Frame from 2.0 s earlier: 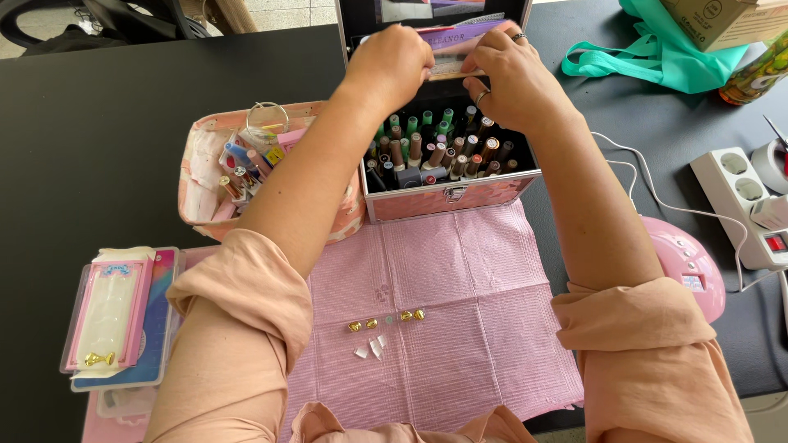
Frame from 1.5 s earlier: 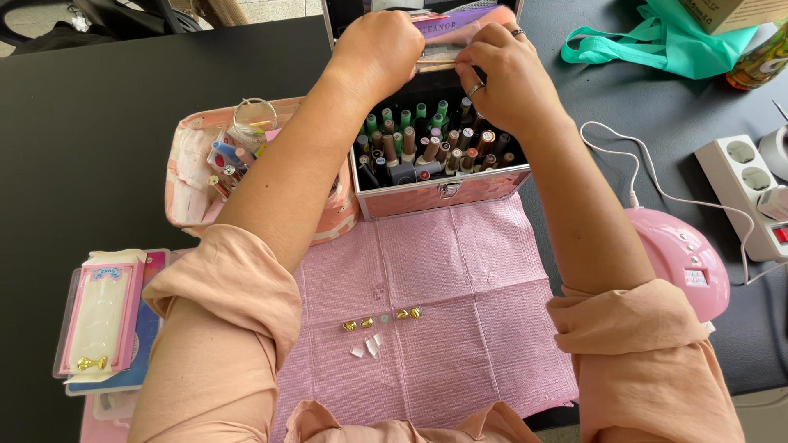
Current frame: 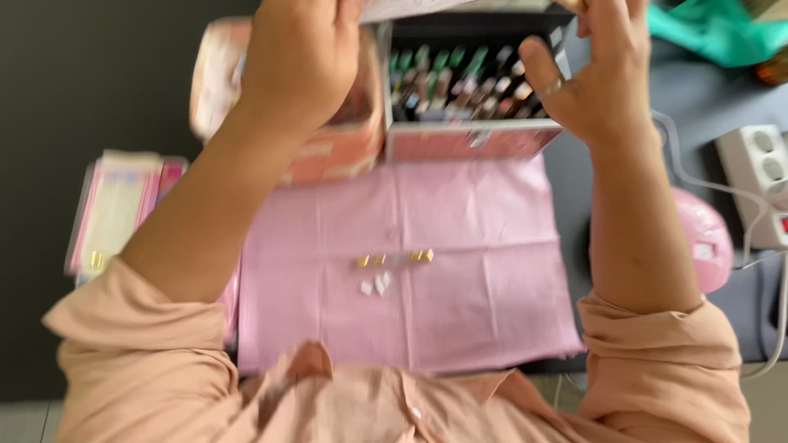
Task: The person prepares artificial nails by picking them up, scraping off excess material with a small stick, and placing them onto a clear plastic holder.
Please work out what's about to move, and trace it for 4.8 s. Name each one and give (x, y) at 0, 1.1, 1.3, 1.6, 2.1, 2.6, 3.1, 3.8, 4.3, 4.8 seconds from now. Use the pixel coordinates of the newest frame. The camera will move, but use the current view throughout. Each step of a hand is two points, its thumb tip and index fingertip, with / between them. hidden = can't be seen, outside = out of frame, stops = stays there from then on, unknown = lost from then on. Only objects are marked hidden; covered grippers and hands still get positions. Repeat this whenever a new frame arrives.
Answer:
grey nail file: (412, 7) (325, 213) stops
wooden dotting tool with metal tips: (569, 6) (338, 226) (333, 225) (349, 231) stops
thin wooden cuticle stick: hidden (281, 253) (282, 252) (312, 288) (431, 305) (432, 301) (422, 290) hidden hidden hidden
clear artificial nail tip: (366, 288) (366, 288) (366, 288) (366, 288) (369, 286) (367, 292) (392, 290) hidden hidden hidden
left hand: (329, 36)/(325, 41) (265, 270)/(266, 270) (264, 269)/(264, 266) (291, 296)/(295, 291) (355, 296)/(352, 292) (357, 298)/(358, 297) (373, 299)/(377, 291) (360, 322)/(370, 322) (352, 327)/(365, 338) (353, 320)/(365, 328)
right hand: (535, 38)/(555, 27) (340, 236)/(327, 218) (339, 240)/(325, 217) (329, 281)/(320, 256) (427, 309)/(419, 295) (440, 287)/(425, 293) (403, 288)/(384, 298) (392, 320)/(374, 307) (389, 333)/(377, 320) (387, 329)/(375, 316)

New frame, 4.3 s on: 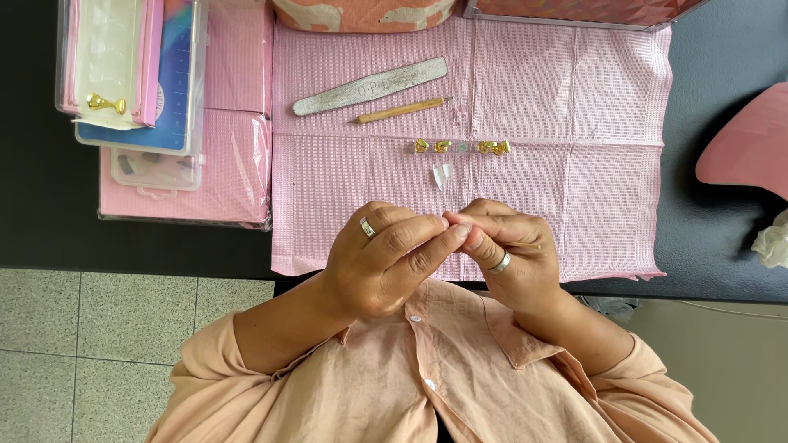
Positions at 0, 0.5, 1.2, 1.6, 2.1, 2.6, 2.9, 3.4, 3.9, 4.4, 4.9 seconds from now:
thin wooden cuticle stick: hidden hidden hidden (517, 214) (516, 221) (516, 231) (541, 244) (476, 242) (497, 243) (516, 243) (510, 250)
clear artificial nail tip: hidden hidden (460, 214) (467, 211) (467, 232) (456, 231) (465, 246) (464, 247) (458, 232) (452, 216) (453, 223)
left hand: (436, 216)/(457, 230) (435, 208)/(455, 219) (443, 204)/(451, 214) (455, 220)/(459, 217) (459, 235)/(470, 217) (447, 229)/(460, 216) (460, 251)/(471, 235) (455, 251)/(465, 235) (451, 233)/(458, 215) (446, 215)/(451, 201) (448, 227)/(455, 210)
right hand: (466, 231)/(451, 213) (463, 226)/(450, 209) (460, 216)/(448, 204) (481, 213)/(453, 211) (477, 223)/(463, 249) (588, 241)/(517, 225) (550, 257)/(503, 245) (523, 240)/(485, 241) (457, 229)/(464, 218) (460, 227)/(457, 229) (461, 225)/(459, 225)

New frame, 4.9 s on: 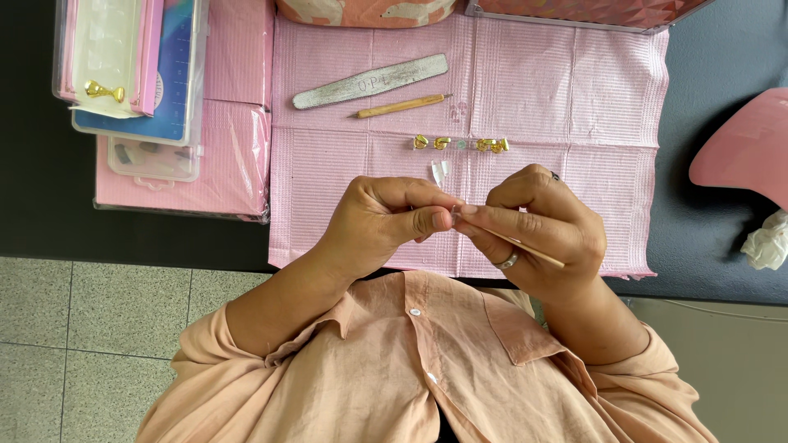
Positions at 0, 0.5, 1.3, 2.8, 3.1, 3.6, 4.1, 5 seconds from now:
thin wooden cuticle stick: (512, 241) (506, 245) (502, 245) (508, 241) (505, 234) (522, 262) (508, 241) (487, 209)
clear artificial nail tip: (456, 215) (454, 214) hidden hidden hidden (441, 196) hidden hidden
small translucent adhesive piece: hidden hidden hidden hidden hidden (457, 236) (467, 211) (467, 211)
left hand: (451, 219)/(457, 202) (450, 221)/(459, 204) (453, 215)/(457, 198) (456, 215)/(459, 197) (453, 212)/(458, 198) (436, 196)/(448, 182) (410, 170)/(414, 156) (438, 170)/(434, 144)
right hand: (464, 216)/(463, 216) (462, 219)/(461, 217) (457, 211)/(458, 213) (457, 208)/(458, 208) (458, 210)/(459, 210) (470, 237)/(471, 238) (502, 225)/(484, 226) (441, 186)/(441, 159)

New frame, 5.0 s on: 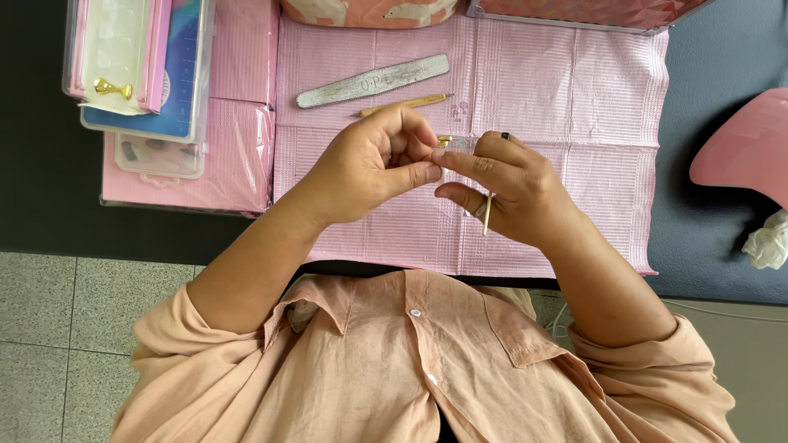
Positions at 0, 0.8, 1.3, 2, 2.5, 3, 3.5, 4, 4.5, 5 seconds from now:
thin wooden cuticle stick: (489, 207) (472, 160) (464, 156) (454, 157) (454, 158) (507, 166) (453, 200) (480, 249) (511, 293) (482, 313)
clear artificial nail tip: (438, 174) (438, 174) (438, 174) (438, 174) (438, 174) (438, 174) (444, 179) (440, 200) (434, 230) (442, 245)
left hand: (441, 168)/(437, 143) (420, 153)/(416, 140) (417, 150)/(420, 137) (415, 150)/(421, 137) (416, 149)/(421, 138) (418, 149)/(424, 135) (414, 153)/(421, 131) (436, 204)/(443, 195) (433, 244)/(448, 208) (444, 267)/(448, 234)
right hand: (443, 184)/(443, 157) (438, 145)/(440, 125) (431, 144)/(433, 123) (425, 144)/(426, 126) (425, 145)/(429, 127) (462, 155)/(463, 135) (443, 185)/(456, 182) (458, 206)/(458, 206) (459, 237)/(461, 234) (451, 247)/(452, 253)

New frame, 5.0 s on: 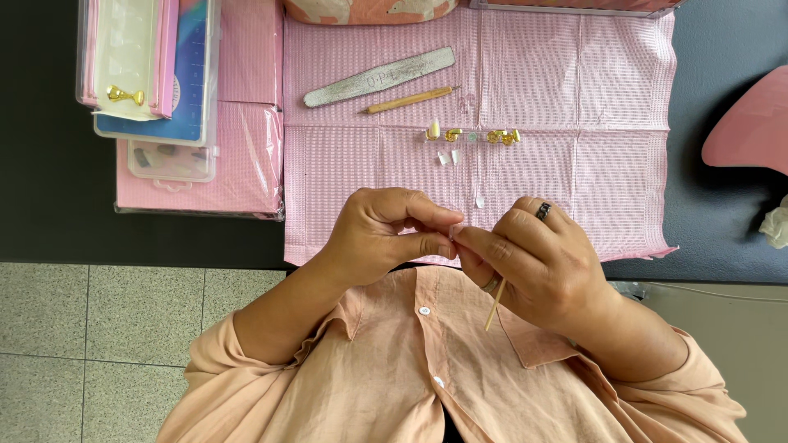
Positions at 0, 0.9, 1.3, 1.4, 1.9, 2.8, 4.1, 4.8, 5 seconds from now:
thin wooden cuticle stick: (497, 298) (493, 298) (525, 314) (521, 310) (499, 307) (509, 311) (559, 265) (535, 272) (531, 267)
clear artificial nail tip: (454, 233) (461, 240) (464, 244) hidden hidden hidden (486, 247) (477, 255) (476, 251)
left hand: (457, 256)/(459, 222) (471, 258)/(468, 234) (479, 265)/(476, 236) (478, 263)/(475, 236) (479, 260)/(473, 237) (483, 258)/(478, 236) (483, 271)/(486, 236) (472, 274)/(476, 237) (476, 273)/(477, 235)
right hand: (463, 234)/(464, 240) (487, 236)/(470, 244) (489, 238)/(482, 250) (488, 237)/(479, 249) (490, 241)/(469, 245) (498, 233)/(475, 248) (503, 228)/(495, 232) (504, 277)/(525, 272) (500, 270)/(521, 262)

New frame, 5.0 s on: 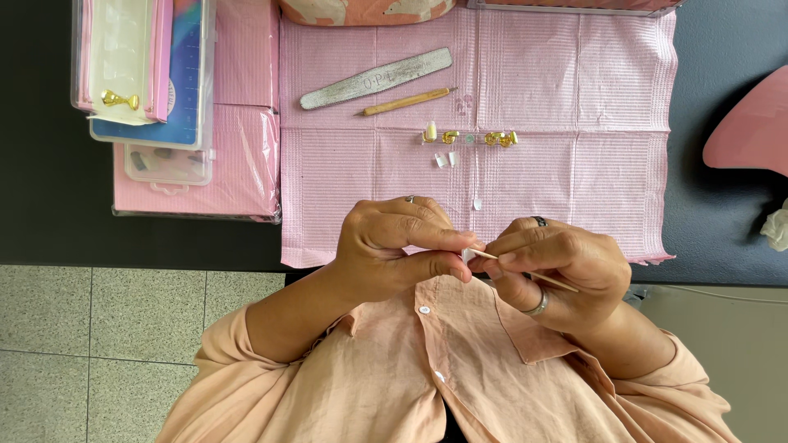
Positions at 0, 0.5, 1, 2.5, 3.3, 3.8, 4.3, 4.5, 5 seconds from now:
thin wooden cuticle stick: (523, 271) (520, 276) (523, 261) (520, 272) (480, 229) (473, 232) (472, 235) stops
clear artificial nail tip: (468, 255) (464, 251) (465, 248) (467, 247) (464, 236) stops
left hand: (468, 277)/(469, 239) (464, 269)/(468, 235) (469, 268)/(469, 236) (467, 265)/(468, 230) (465, 253)/(465, 222) (465, 255)/(465, 223) (465, 258)/(466, 225) (465, 254)/(468, 225) (461, 260)/(465, 230)
right hand: (493, 274)/(513, 266) (486, 268)/(506, 270) (483, 262)/(502, 259) (490, 261)/(505, 263) (483, 240)/(494, 231) (485, 231)/(488, 231) (467, 241)/(484, 229) (460, 241)/(477, 228) (476, 241)/(489, 234)

